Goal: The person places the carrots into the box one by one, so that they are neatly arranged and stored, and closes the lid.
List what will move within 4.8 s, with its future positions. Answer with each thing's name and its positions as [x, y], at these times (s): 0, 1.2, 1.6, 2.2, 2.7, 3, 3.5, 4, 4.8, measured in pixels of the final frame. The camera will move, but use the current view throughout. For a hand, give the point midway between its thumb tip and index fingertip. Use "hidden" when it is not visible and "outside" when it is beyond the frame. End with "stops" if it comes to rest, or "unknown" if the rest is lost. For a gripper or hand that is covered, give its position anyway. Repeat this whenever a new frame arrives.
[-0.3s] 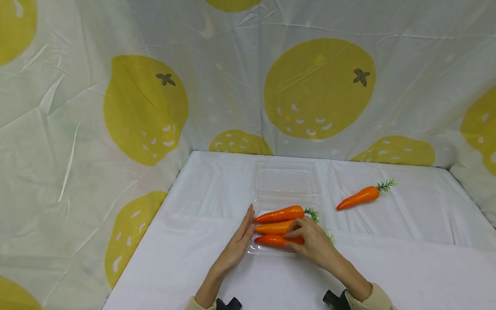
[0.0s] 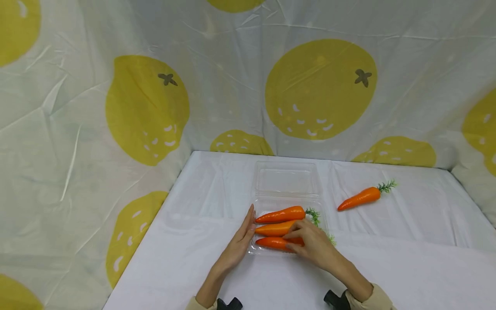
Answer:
right hand: [280, 244] [315, 211] [326, 205] [345, 205] [353, 204] [352, 202] stops

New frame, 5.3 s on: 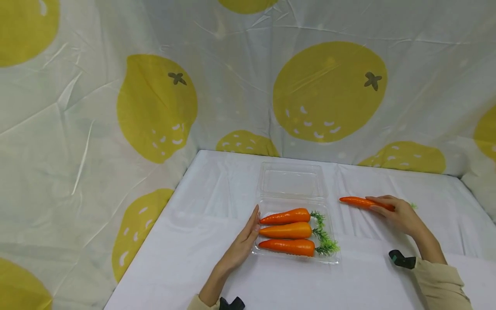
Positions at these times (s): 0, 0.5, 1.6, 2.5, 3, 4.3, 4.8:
dark orange toy carrot: [366, 203] [358, 201] [318, 207] [303, 216] [295, 220] stops
right hand: [365, 204] [358, 202] [317, 210] [297, 220] stops

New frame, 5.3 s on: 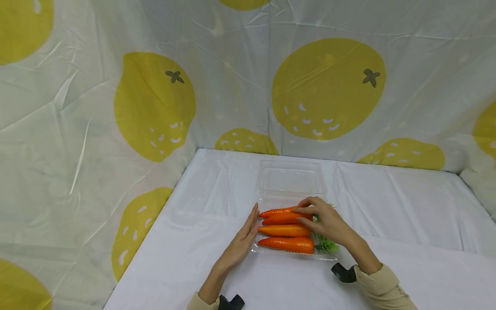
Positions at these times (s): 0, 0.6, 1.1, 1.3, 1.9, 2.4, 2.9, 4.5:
right hand: [291, 217] [287, 216] [289, 214] [292, 212] [304, 197] [319, 186] [325, 187] unknown

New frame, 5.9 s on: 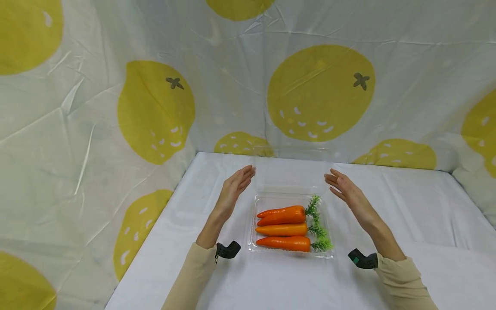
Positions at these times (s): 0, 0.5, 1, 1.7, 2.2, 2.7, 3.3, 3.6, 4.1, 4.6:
clear plastic box with hinged lid: [291, 204] [291, 209] [291, 217] [291, 220] [294, 217] [295, 215] [295, 214] stops
left hand: [243, 169] [243, 177] [245, 187] [248, 203] [252, 211] [254, 214] stops
right hand: [329, 175] [331, 183] [334, 194] [328, 208] [326, 213] [325, 217] [324, 222] [324, 224] [324, 223] [330, 220]

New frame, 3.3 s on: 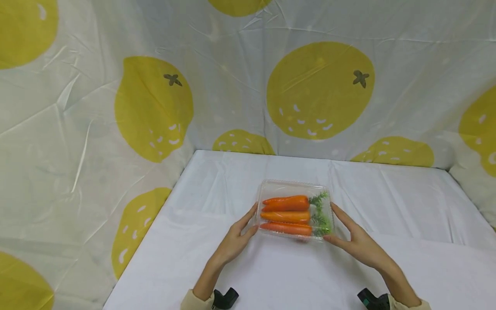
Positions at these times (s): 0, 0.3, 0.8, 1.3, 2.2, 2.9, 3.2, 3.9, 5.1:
left hand: [253, 215] [252, 214] [253, 212] [252, 213] [252, 217] [251, 225] stops
right hand: [323, 219] [323, 221] [324, 220] [329, 218] [327, 223] [327, 234] stops

